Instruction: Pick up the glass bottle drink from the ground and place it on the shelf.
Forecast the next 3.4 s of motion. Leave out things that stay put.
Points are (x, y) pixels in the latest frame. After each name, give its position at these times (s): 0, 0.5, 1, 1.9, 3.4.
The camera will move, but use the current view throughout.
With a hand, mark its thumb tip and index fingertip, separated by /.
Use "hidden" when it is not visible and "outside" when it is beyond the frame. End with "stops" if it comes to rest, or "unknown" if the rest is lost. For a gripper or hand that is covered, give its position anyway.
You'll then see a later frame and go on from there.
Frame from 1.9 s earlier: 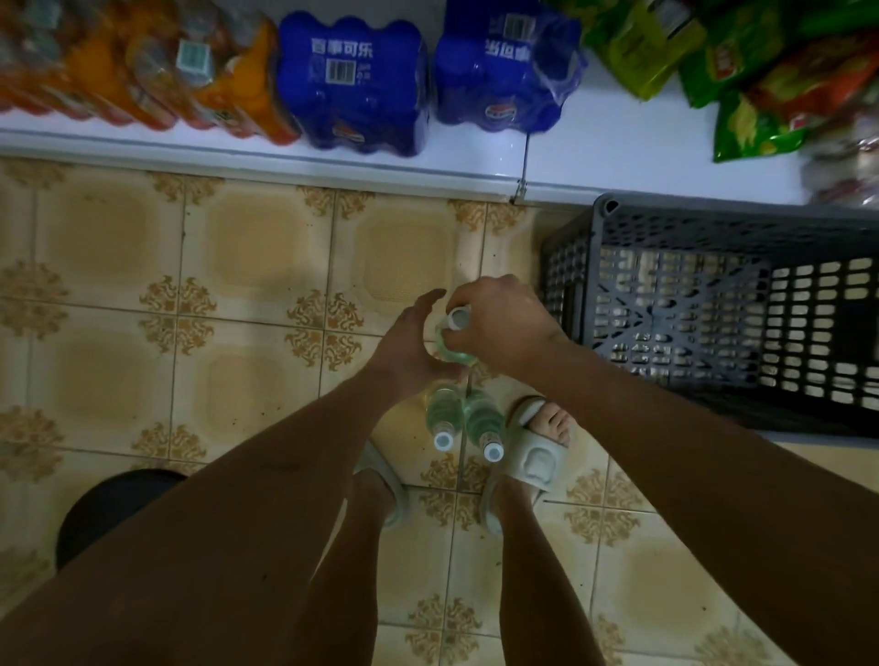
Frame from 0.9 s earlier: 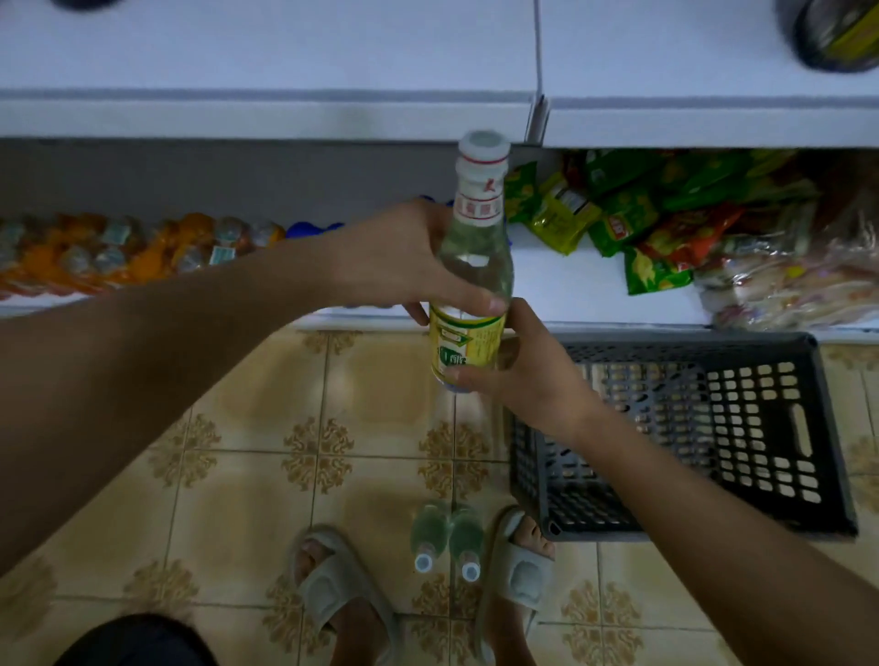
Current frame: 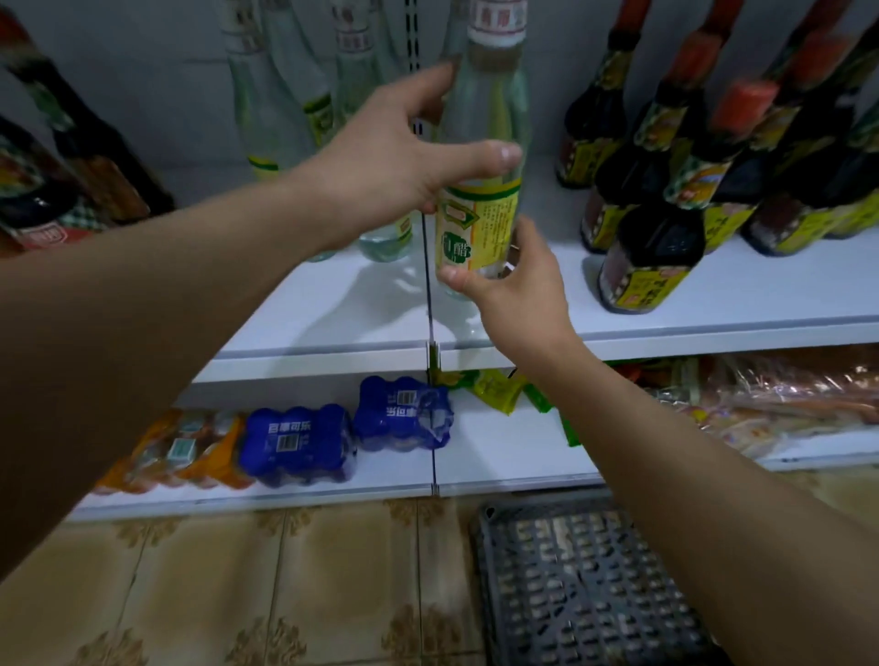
clear glass bottle with yellow label: (481, 178) (480, 202) (478, 187) (471, 178) hidden
left hand: (516, 147)/(500, 89) (506, 187)/(489, 126) (478, 251)/(458, 188) (455, 244)/(427, 214) outside
right hand: (442, 265)/(472, 229) (453, 283)/(480, 247) (452, 266)/(477, 232) (452, 245)/(505, 207) outside

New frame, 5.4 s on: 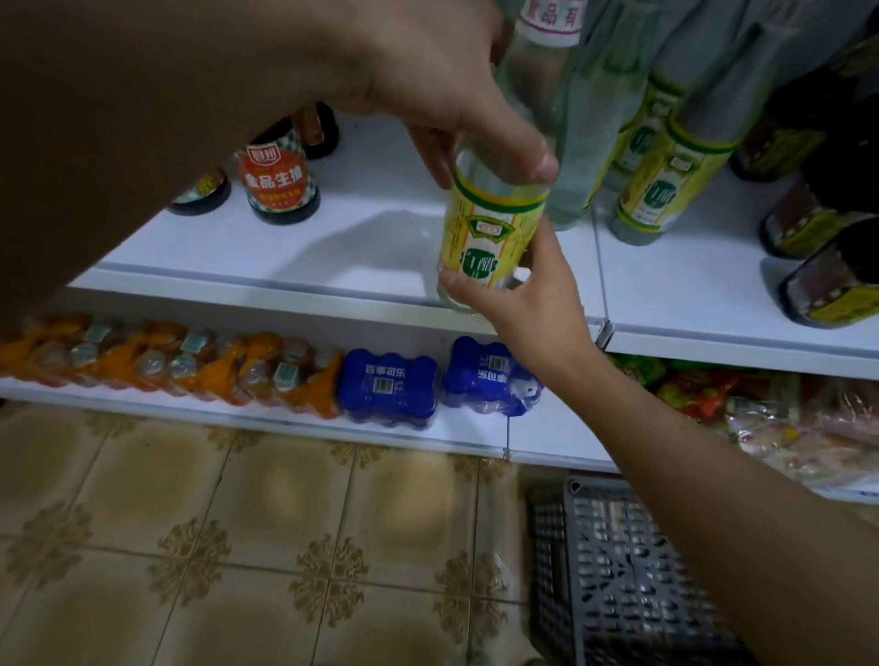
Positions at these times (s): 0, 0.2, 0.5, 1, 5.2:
clear glass bottle with yellow label: (505, 178) (505, 171) (501, 157) (516, 175) (516, 175)
clear glass bottle with yellow label: (490, 665) (490, 665) (490, 665) (490, 665) (574, 176)
right hand: (448, 276)/(487, 226) (454, 252)/(490, 205) (459, 239)/(490, 193) (485, 270)/(541, 235) (556, 271)/(584, 228)

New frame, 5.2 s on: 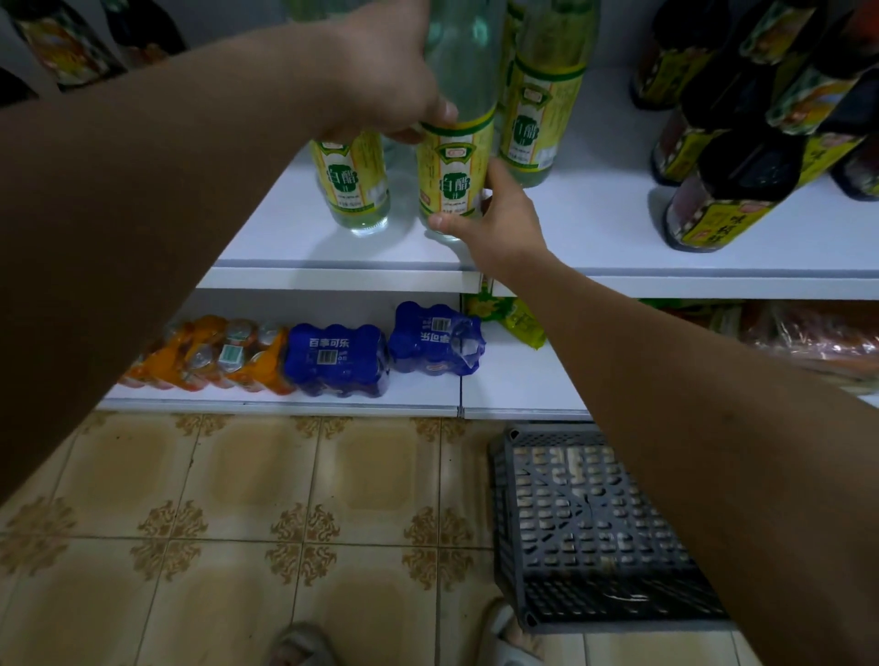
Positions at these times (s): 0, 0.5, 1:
right hand: (430, 221)/(459, 176) (430, 215)/(463, 180) (439, 221)/(476, 170)

